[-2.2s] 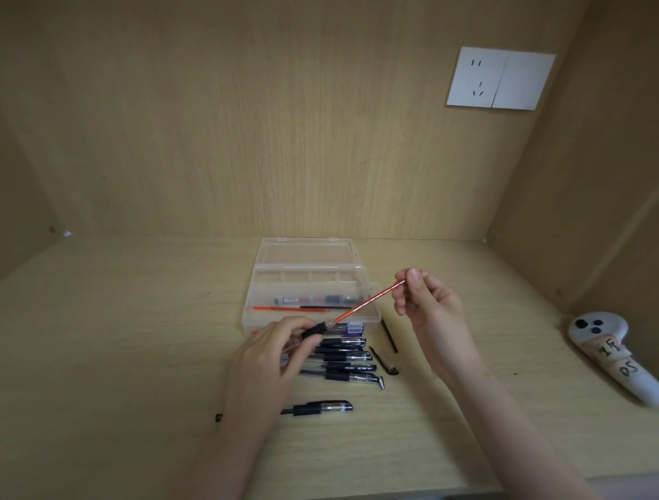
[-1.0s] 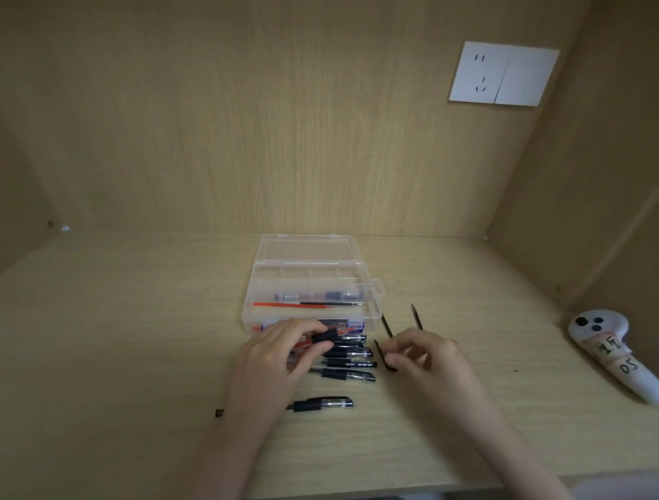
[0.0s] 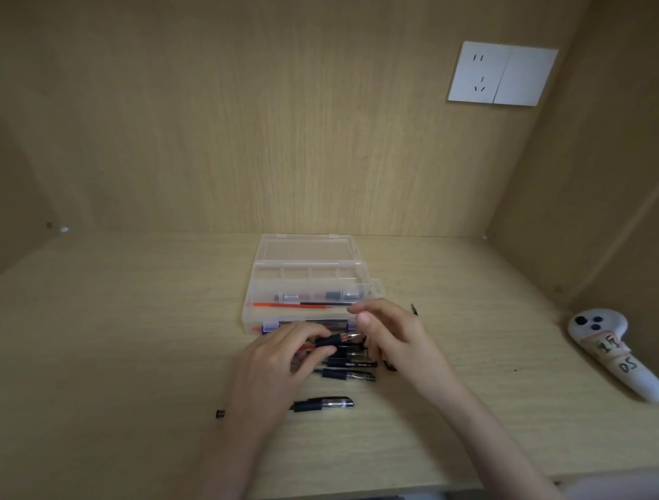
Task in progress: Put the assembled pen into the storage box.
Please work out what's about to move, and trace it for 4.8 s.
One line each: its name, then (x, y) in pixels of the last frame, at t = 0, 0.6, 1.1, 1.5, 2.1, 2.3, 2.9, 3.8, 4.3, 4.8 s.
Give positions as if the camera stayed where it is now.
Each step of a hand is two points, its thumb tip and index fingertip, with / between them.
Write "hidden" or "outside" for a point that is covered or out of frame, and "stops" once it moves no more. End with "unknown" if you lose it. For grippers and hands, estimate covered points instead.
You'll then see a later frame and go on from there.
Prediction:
clear gel pen with black grip: (313, 342) (314, 344) (313, 342) (316, 341) (321, 346) (316, 340) (318, 341) (325, 347) (329, 332) (321, 273)
clear pen cap with black clip: (389, 365) (389, 365) (389, 365) (389, 365) (389, 365) (389, 365) (394, 335) (364, 343) (367, 330) (353, 270)
left hand: (336, 347)/(330, 333) (337, 349)/(331, 335) (335, 347)/(334, 329) (332, 342)/(337, 326) (334, 346)/(338, 336) (329, 342)/(334, 326) (334, 345)/(338, 326) (336, 352)/(340, 341) (338, 336)/(342, 321) (329, 277)/(336, 267)
right hand: (353, 318)/(345, 317) (352, 319)/(353, 345) (349, 326)/(346, 325) (348, 330)/(349, 326) (362, 318)/(361, 339) (384, 332)/(389, 333) (389, 340)/(392, 331) (355, 352)/(357, 341) (359, 348)/(362, 316) (384, 325)/(367, 334)

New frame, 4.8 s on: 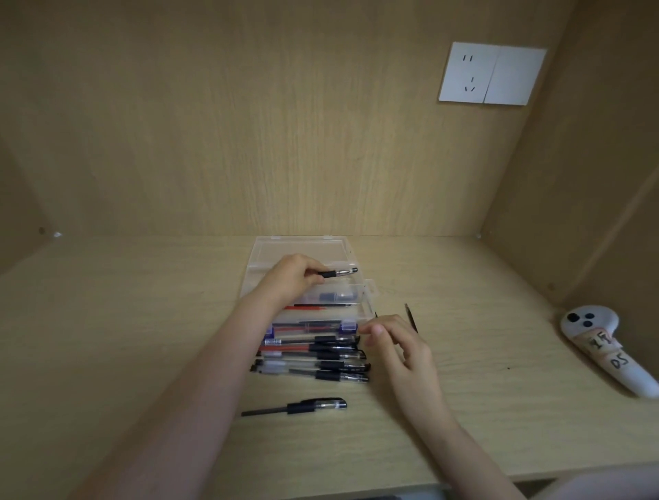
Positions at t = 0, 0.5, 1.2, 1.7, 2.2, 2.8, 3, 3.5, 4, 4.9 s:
clear gel pen with black grip: (314, 274) (313, 292) stops
clear pen cap with black clip: (346, 271) (344, 292) stops
clear gel pen with black grip: (312, 373) (312, 373) (314, 372) (315, 354) (294, 355) (305, 350) (307, 352) stops
clear pen cap with black clip: (354, 376) (354, 376) (347, 373) (356, 351) (362, 349) (338, 380) stops
left hand: (323, 279)/(330, 269) (344, 326)/(350, 324) (333, 380)/(338, 369) (337, 353)/(344, 335) (339, 354)/(337, 345) (332, 353)/(331, 342) (334, 355)/(333, 345) (336, 356)/(330, 338) (331, 354)/(328, 343) (332, 359)/(330, 347)
right hand: (375, 326)/(360, 334) (368, 332)/(356, 343) (344, 356)/(344, 365) (347, 358)/(340, 340) (357, 349)/(350, 346) (342, 379)/(341, 359) (346, 359)/(341, 346) (345, 361)/(344, 350) (346, 358)/(347, 338) (342, 354)/(343, 338)

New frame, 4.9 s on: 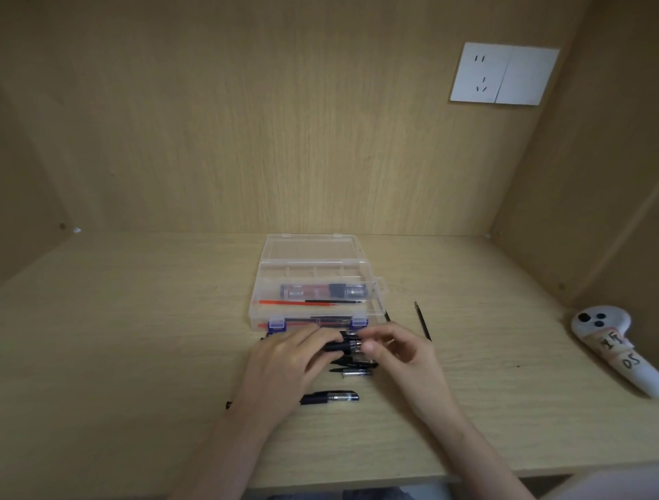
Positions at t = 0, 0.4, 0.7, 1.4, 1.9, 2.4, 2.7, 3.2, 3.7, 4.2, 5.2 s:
clear gel pen with black grip: (322, 346) (321, 345) (319, 340) (321, 341) (319, 338) (319, 336) (317, 335) (317, 335) (316, 336) (316, 336) (303, 327)
silver pen tip: (357, 346) (370, 340) (378, 351) (370, 368) stops
black ink refill: hidden hidden hidden (359, 335) (409, 305) (391, 331) stops
black ink refill: hidden hidden hidden hidden hidden hidden hidden hidden (316, 317) (311, 314) (376, 297)
left hand: (344, 352)/(342, 341) (341, 342)/(338, 342) (337, 336)/(334, 335) (341, 338)/(339, 334) (336, 334)/(333, 330) (333, 334)/(332, 330) (335, 334)/(331, 329) (335, 334)/(331, 330) (333, 334)/(331, 330) (334, 334)/(331, 330) (319, 324)/(318, 316)
right hand: (355, 348)/(355, 333) (368, 346)/(370, 338) (378, 355)/(377, 350) (362, 348)/(359, 333) (433, 265)/(431, 274) (398, 288)/(400, 305) (341, 294)/(346, 310) (326, 298)/(336, 314) (325, 308)/(340, 319) (327, 309)/(334, 313) (413, 269)/(415, 259)

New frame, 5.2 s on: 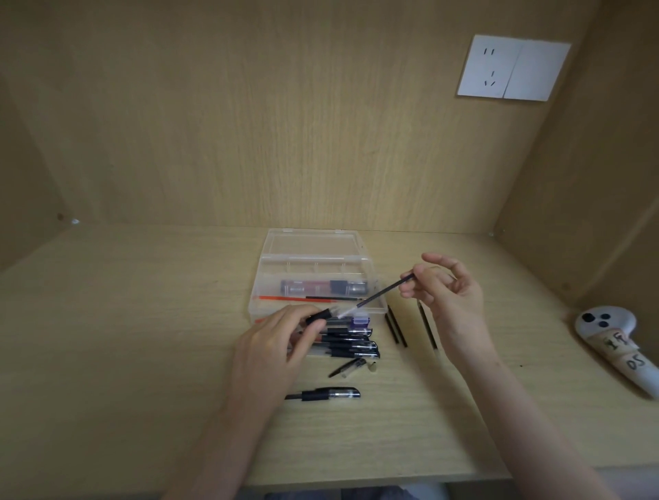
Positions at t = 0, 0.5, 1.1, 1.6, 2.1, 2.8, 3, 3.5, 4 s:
silver pen tip: (373, 367) (373, 367) (373, 367) (373, 367) (373, 367) (373, 367) (373, 367) (373, 364) (371, 314)
black ink refill: (379, 294) (378, 289) (379, 291) (357, 301) (396, 286) (386, 293) (354, 307) (344, 316) hidden
left hand: (321, 321)/(320, 312) (322, 321)/(322, 313) (320, 321)/(322, 313) (328, 324)/(332, 307) (317, 320)/(323, 303) (321, 322)/(327, 307) (325, 323)/(330, 308) (328, 325)/(329, 313) (331, 331)/(336, 317)
right hand: (417, 266)/(420, 256) (420, 266)/(424, 259) (421, 271)/(425, 264) (377, 290)/(370, 278) (405, 273)/(387, 284) (391, 283)/(371, 291) (345, 315)/(334, 307) (366, 375)/(367, 363) (367, 322)/(366, 311)

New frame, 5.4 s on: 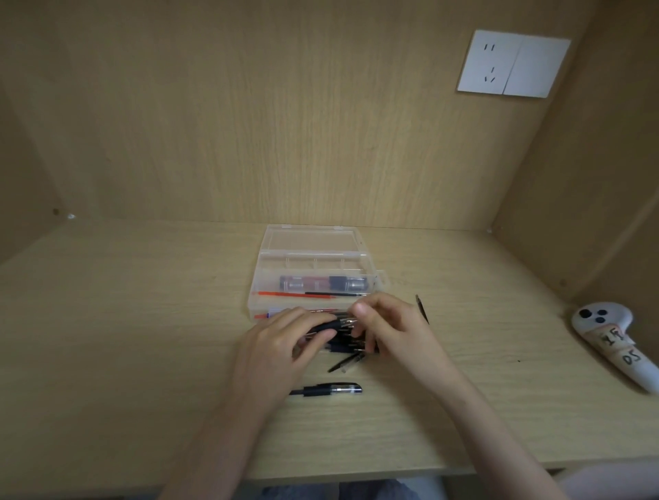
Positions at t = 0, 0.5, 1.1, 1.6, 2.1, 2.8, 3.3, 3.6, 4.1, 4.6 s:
clear gel pen with black grip: (311, 331) (311, 332) (310, 329) (312, 330) (318, 332) (318, 258) (327, 271) (318, 269) stops
clear pen cap with black clip: (348, 362) (348, 362) (352, 362) (363, 320) (357, 327) (354, 259) (355, 271) (348, 270) stops
left hand: (336, 330)/(336, 317) (337, 333)/(337, 319) (333, 329)/(335, 313) (334, 331)/(334, 318) (335, 334)/(336, 324) (332, 261)/(341, 251) (345, 278)/(355, 270) (341, 349)/(349, 337) (341, 350)/(342, 340) (362, 341)/(355, 333)
right hand: (354, 306)/(347, 317) (346, 322)/(346, 326) (354, 364)/(351, 356) (378, 312)/(370, 312) (354, 330)/(350, 323) (383, 318)/(368, 325) (377, 322)/(365, 327) (371, 330)/(362, 334) (352, 353)/(350, 341) (359, 340)/(360, 333)

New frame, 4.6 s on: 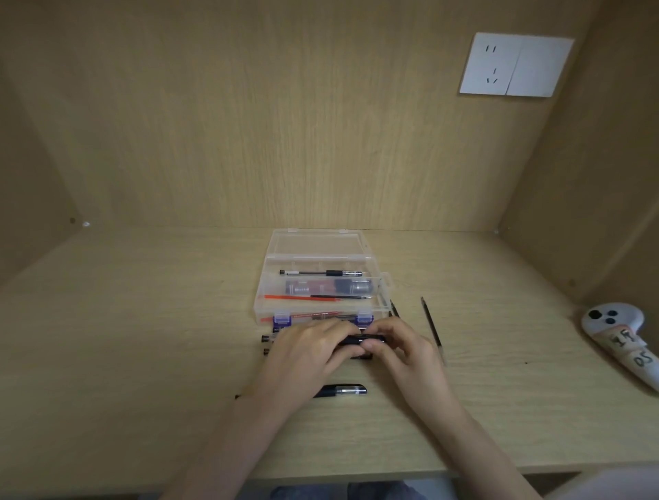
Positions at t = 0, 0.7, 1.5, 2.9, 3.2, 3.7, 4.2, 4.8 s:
clear gel pen with black grip: (326, 339) (301, 330) (324, 334) (325, 341) (325, 342) (325, 342) (324, 344) (311, 333)
clear pen cap with black clip: (371, 339) (360, 354) (346, 358) stops
silver pen tip: hidden (344, 326) (362, 336) (363, 341) (364, 342) (363, 339) (367, 343) (386, 323)
left hand: (365, 343)/(359, 335) (341, 331)/(333, 313) (355, 340)/(351, 332) (354, 344)/(352, 336) (355, 345)/(352, 338) (354, 343)/(351, 336) (362, 353)/(353, 334) (340, 327)/(333, 325)
right hand: (363, 342)/(363, 336) (347, 358)/(350, 355) (363, 345)/(359, 337) (359, 351)/(360, 330) (359, 351)/(358, 333) (359, 346)/(358, 322) (362, 350)/(361, 339) (382, 328)/(380, 323)

